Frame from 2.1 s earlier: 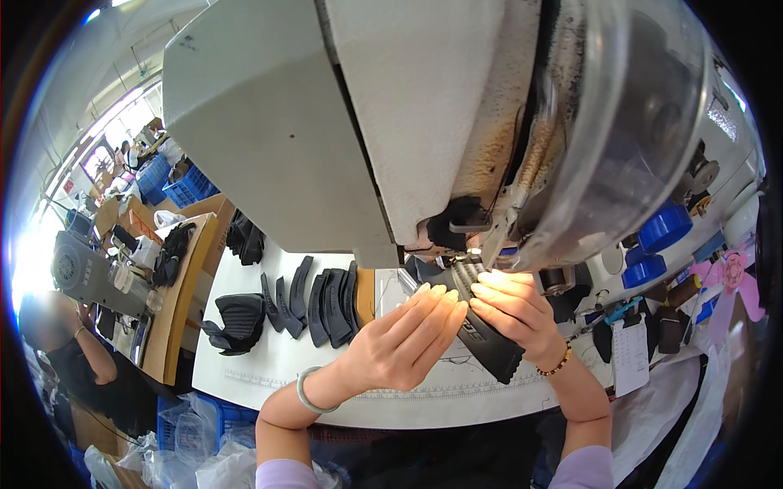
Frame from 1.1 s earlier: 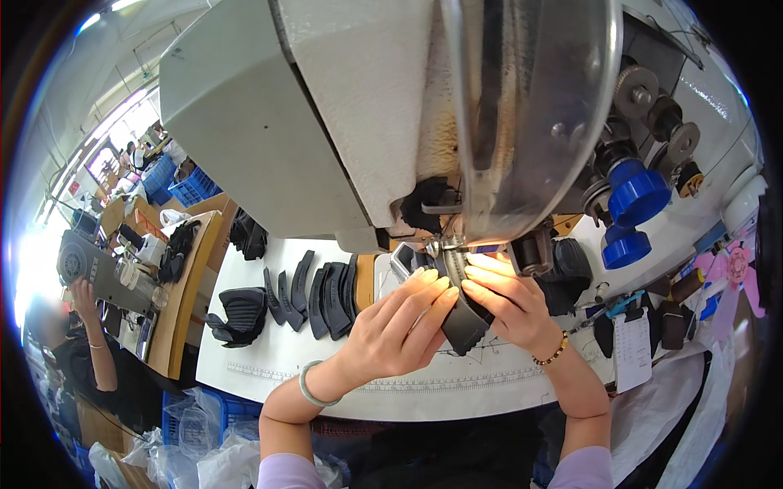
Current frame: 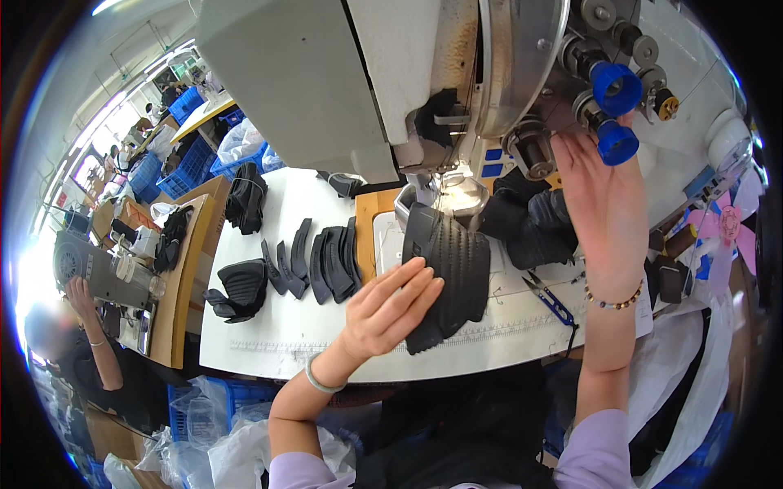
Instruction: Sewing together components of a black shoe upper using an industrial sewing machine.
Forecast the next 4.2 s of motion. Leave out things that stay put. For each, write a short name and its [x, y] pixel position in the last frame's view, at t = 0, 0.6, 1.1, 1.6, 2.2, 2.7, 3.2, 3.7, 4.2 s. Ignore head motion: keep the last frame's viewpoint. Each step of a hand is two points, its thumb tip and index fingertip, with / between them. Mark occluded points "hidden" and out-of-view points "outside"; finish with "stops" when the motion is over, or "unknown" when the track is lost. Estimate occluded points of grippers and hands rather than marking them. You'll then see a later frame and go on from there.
black ribbed shoe upper piece: [447, 275] [385, 278] [416, 280] [423, 270] [433, 271] [456, 272] [449, 317] [429, 305] [429, 286]
blue thread snips: [549, 300] [551, 295] [490, 253] [467, 237] [473, 231] [617, 174] [605, 161] [482, 257] [478, 245]
left hand: [422, 297]/[438, 278] [402, 282]/[413, 248] [414, 242]/[396, 263] [409, 240]/[391, 261] [408, 237]/[401, 242] [426, 231]/[438, 239] [439, 273]/[453, 265] [422, 270]/[436, 271] [423, 301]/[418, 274]
right hand: [636, 120]/[594, 100] [562, 309]/[567, 298] [494, 271]/[501, 248] [459, 252]/[482, 235] [463, 250]/[483, 232] [608, 137]/[588, 125] [620, 116]/[592, 94] [466, 265]/[486, 250] [468, 252]/[478, 245]

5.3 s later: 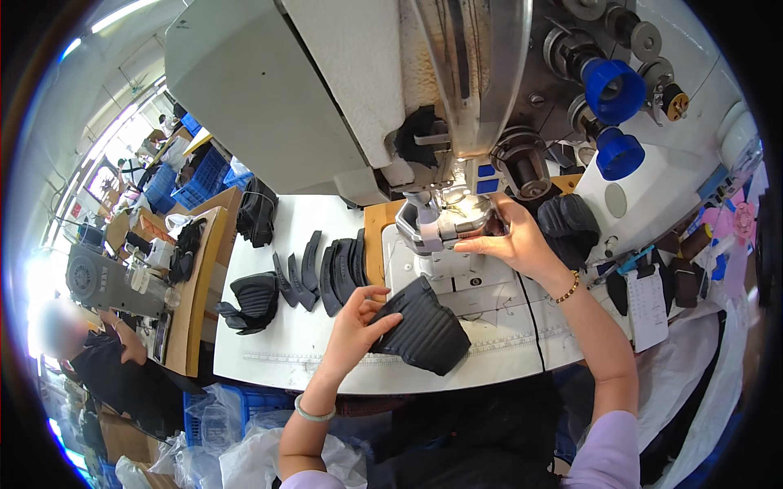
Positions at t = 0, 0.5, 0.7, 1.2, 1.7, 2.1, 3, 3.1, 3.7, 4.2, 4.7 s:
black ribbed shoe upper piece: [422, 328] [385, 319] stops
blue thread snips: [495, 222] [577, 266] [516, 254] [496, 248] [503, 272] [486, 282] [485, 247] [483, 251] [546, 219] hidden hidden
shiny metal bobbin cover: [470, 218] [506, 224] stops
left hand: [398, 318]/[389, 292] [345, 252]/[338, 238] [375, 252]/[373, 241] [428, 245]/[448, 218] [428, 241]/[436, 222] [444, 242]/[453, 218] [407, 240]/[418, 215] [410, 245]/[427, 216] [400, 246]/[426, 219] [426, 224]/[416, 208] [422, 206]/[427, 218]
right hand: [459, 252]/[466, 200] [534, 259]/[546, 231] [480, 242]/[486, 217] [455, 244]/[462, 241] [490, 264]/[467, 283] [475, 269]/[454, 287] [467, 244]/[469, 214] [468, 240]/[465, 216] [532, 181]/[520, 187] [477, 143]/[477, 147] [488, 163]/[495, 174]

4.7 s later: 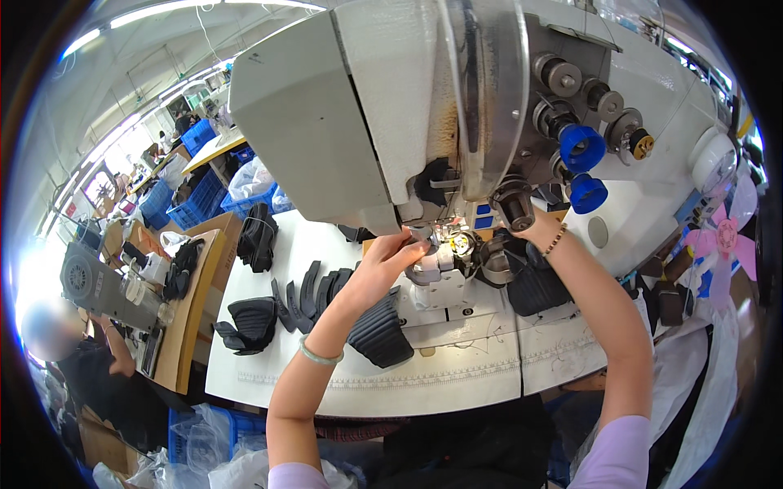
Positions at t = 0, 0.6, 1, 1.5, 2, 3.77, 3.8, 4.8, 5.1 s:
black ribbed shoe upper piece: [380, 333] [380, 333] [380, 333] [363, 323] [458, 300] [468, 275] stops
blue thread snips: hidden hidden [471, 352] [459, 315] stops
shiny metal bobbin cover: [497, 262] [465, 244] [466, 241] [466, 241] [466, 241] hidden hidden hidden hidden
left hand: [421, 241]/[424, 251] [422, 242]/[425, 233] [354, 284]/[356, 278] [324, 282]/[325, 265] [416, 293]/[437, 277] [428, 287]/[447, 266] [428, 287]/[446, 266] [430, 294]/[447, 267] [434, 290]/[449, 267]
right hand: [480, 201]/[487, 211] [482, 212]/[479, 215] [475, 348]/[483, 336] [394, 342]/[394, 324] [491, 272]/[483, 256] [475, 296]/[474, 274] [474, 296]/[474, 275] [474, 294]/[473, 276] [471, 295]/[466, 271]

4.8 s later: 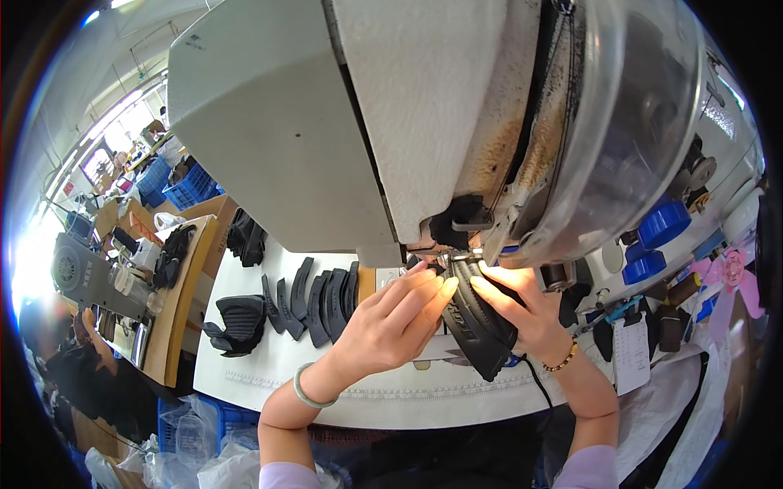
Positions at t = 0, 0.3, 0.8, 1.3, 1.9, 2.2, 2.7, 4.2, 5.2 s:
black ribbed shoe upper piece: [480, 318] [482, 318] [490, 311] [490, 310] [486, 310] [473, 303] [478, 317] [475, 314] [465, 316]
left hand: [431, 312]/[452, 288] [435, 308]/[455, 288] [436, 301]/[463, 289] [434, 298]/[462, 288] [434, 306]/[453, 290] [417, 296]/[433, 282] [438, 303]/[451, 291] [431, 303]/[452, 280] [419, 324]/[447, 296]

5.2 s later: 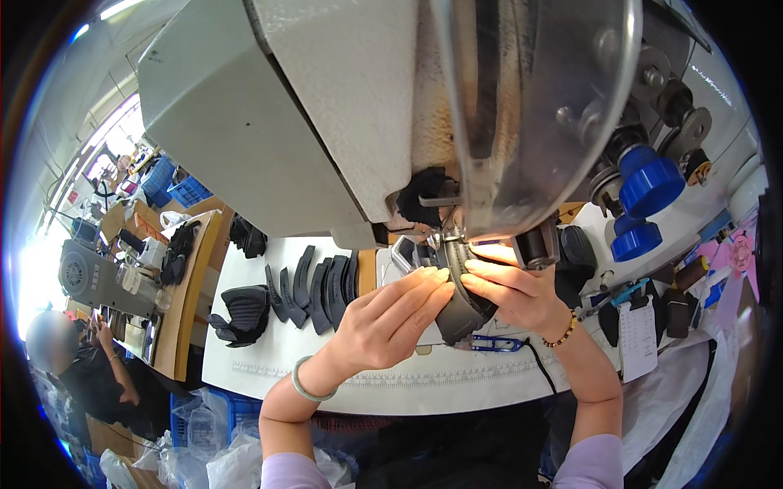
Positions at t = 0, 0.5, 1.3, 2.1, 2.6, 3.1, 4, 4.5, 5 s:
black ribbed shoe upper piece: [462, 300] [467, 292] [469, 283] [458, 277] [459, 264] [458, 260] [462, 254] stops
left hand: [415, 308]/[441, 279] [422, 311]/[448, 284] [426, 305]/[448, 276] [423, 291]/[438, 260] [429, 274]/[424, 257] [436, 296]/[452, 285] [442, 295]/[453, 293] [441, 291]/[451, 288] [433, 281]/[445, 276]
right hand: [475, 287]/[464, 283] [480, 288]/[466, 281] [479, 288]/[466, 279] [482, 279]/[464, 270] [470, 276]/[461, 272] [474, 279]/[463, 271] [487, 276]/[469, 272] [490, 275]/[482, 271] [494, 268]/[488, 268]

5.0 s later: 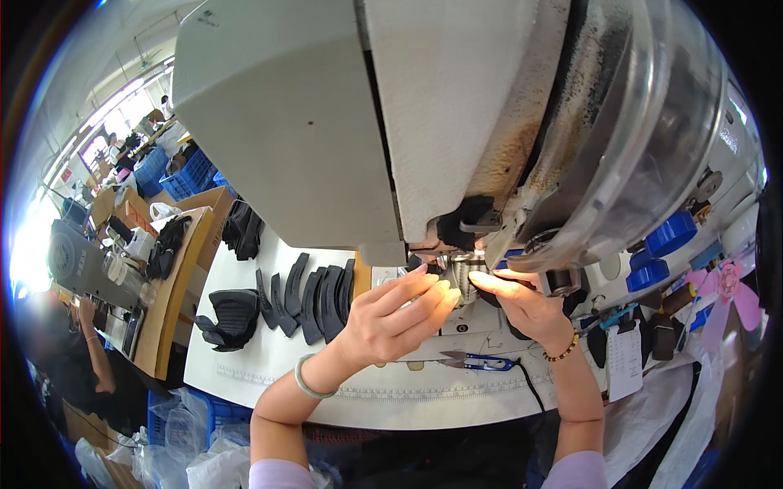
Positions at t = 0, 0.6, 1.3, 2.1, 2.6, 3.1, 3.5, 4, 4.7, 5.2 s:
black ribbed shoe upper piece: [462, 273] [461, 268] [463, 273] [461, 260] [460, 259] [460, 259] [477, 271] [442, 354] [424, 355] [399, 352]
blue thread snips: [481, 362] [481, 362] [481, 362] [481, 362] [481, 362] [481, 362] [481, 362] [481, 362] [482, 367] [506, 392]
left hand: [435, 299]/[448, 294] [419, 296]/[443, 284] [427, 303]/[442, 292] [434, 285]/[430, 276] [432, 283]/[432, 275] [431, 283]/[434, 277] [426, 278]/[425, 259] [422, 367]/[420, 340] [402, 364]/[398, 337] [379, 362]/[371, 337]
right hand: [493, 288]/[488, 289] [492, 284]/[488, 279] [492, 291]/[483, 278] [491, 287]/[484, 269] [493, 280]/[485, 271] [499, 282]/[496, 277] [505, 261]/[507, 229] [433, 386]/[430, 356] [494, 377]/[499, 360] [527, 389]/[507, 370]

